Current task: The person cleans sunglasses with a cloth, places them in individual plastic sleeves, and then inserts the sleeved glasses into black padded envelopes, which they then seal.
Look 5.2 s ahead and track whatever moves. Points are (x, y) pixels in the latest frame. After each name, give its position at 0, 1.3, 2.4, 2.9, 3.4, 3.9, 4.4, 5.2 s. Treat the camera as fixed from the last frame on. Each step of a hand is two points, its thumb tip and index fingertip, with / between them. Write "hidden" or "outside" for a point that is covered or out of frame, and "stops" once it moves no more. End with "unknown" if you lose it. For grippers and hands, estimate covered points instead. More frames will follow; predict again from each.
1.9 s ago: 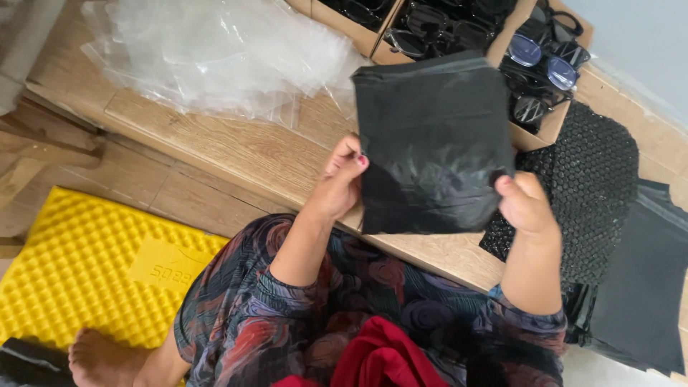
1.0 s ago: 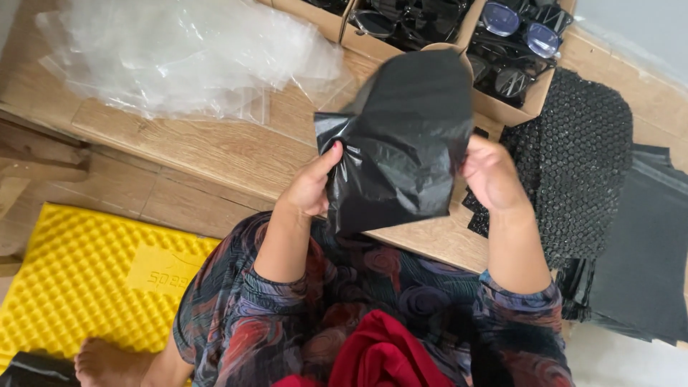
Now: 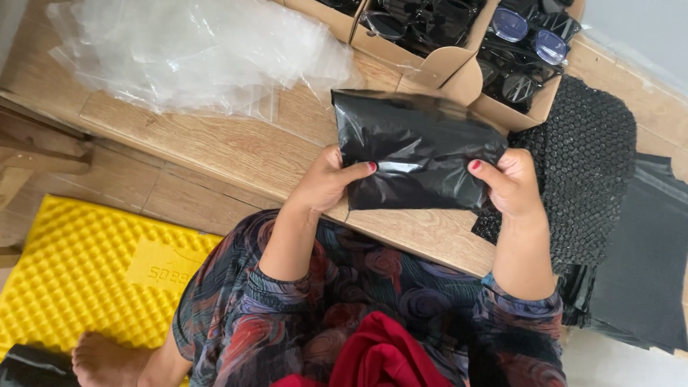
black plastic mailer envelope: (417, 153) (411, 157) (435, 168) (429, 155) (428, 169) (426, 173) (426, 177) (410, 183)
left hand: (378, 169)/(380, 151) (360, 157)/(380, 152) (377, 166)/(386, 152) (365, 157)/(371, 145) (363, 158)/(379, 159) (376, 168)/(385, 151) (365, 166)/(367, 166) (364, 195)/(372, 169)
right hand: (470, 164)/(468, 163) (462, 153)/(463, 149) (469, 165)/(476, 152) (459, 184)/(474, 133) (456, 171)/(470, 150) (479, 148)/(476, 149) (507, 148)/(499, 150) (421, 228)/(431, 200)

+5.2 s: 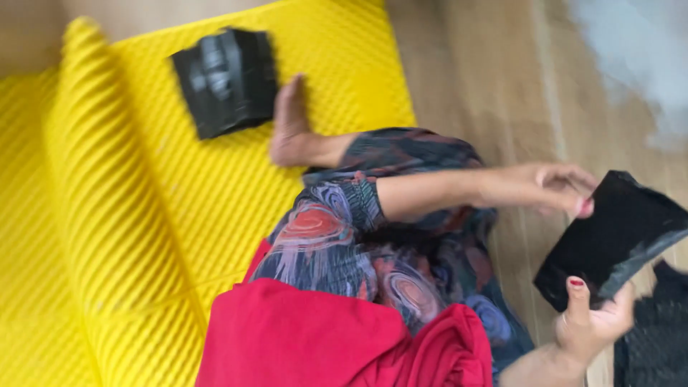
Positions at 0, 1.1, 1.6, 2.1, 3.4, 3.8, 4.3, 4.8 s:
black plastic mailer envelope: (613, 239) (520, 124) (305, 91) hidden hidden hidden hidden (274, 129)
black-framed glasses: outside outside outside outside outside outside outside (620, 187)
left hand: (591, 212)/(608, 198) (573, 97)/(569, 50) (365, 70)/(347, 32) (621, 339)/(643, 328) outside outside outside outside
right hand: (580, 280)/(610, 269) (467, 212)/(484, 173) (346, 205)/(338, 179) (580, 378)/(618, 376) outside outside outside outside

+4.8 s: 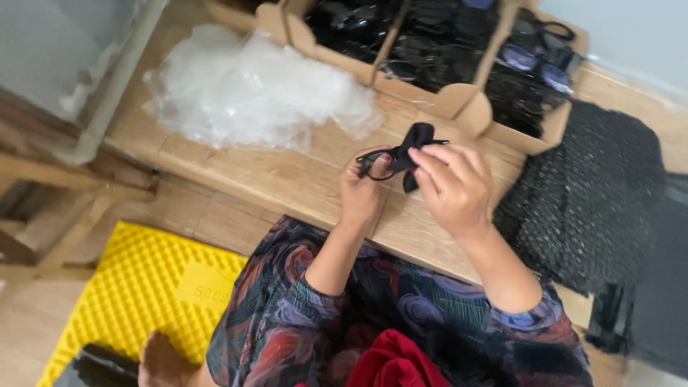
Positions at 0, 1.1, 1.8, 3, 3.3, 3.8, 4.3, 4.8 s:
black cleaning cloth: (413, 151) (375, 172) (368, 176) (390, 139) (406, 134) (353, 173) (357, 189) (353, 189)
black-framed glasses: (400, 158) (410, 167) (406, 162) (381, 155) (393, 155) (408, 162) stops
left hand: (394, 161)/(388, 148) (394, 183)/(390, 174) (387, 181)/(374, 162) (357, 150)/(354, 142) (366, 156)/(362, 144) (379, 178)/(381, 161) (384, 167)/(382, 153) (381, 187)/(385, 158)
right hand: (412, 169)/(405, 156) (388, 220)/(381, 176) (380, 218)/(373, 180) (395, 194)/(396, 152) (405, 192)/(408, 146) (367, 231)/(355, 192) (376, 207)/(360, 200) (368, 230)/(363, 189)

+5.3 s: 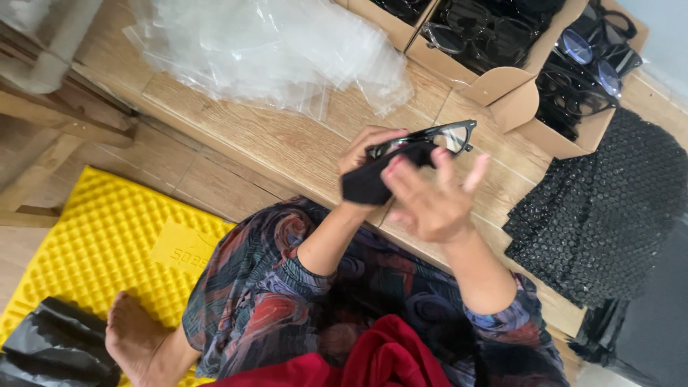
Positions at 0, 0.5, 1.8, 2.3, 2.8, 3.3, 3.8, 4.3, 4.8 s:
black cleaning cloth: (382, 175) (391, 175) (382, 166) (438, 142) (528, 145) (447, 148) (400, 150) (431, 136) (449, 140)
black-framed glasses: (424, 141) (434, 152) (428, 147) (426, 144) (422, 138) (430, 155) (432, 149) (412, 138) (439, 153)
left hand: (404, 153)/(405, 132) (423, 185)/(415, 147) (408, 159)/(402, 140) (408, 141)/(407, 132) (408, 144)/(406, 127) (425, 150)/(427, 141) (412, 153)/(407, 151) (397, 131)/(397, 126) (422, 157)/(424, 141)
right hand: (389, 215)/(388, 165) (391, 214)/(389, 172) (381, 211)/(377, 167) (439, 161)/(442, 154) (533, 139)/(568, 138) (450, 141)/(449, 135) (403, 197)/(402, 144) (432, 177)/(431, 131) (462, 135)/(455, 126)

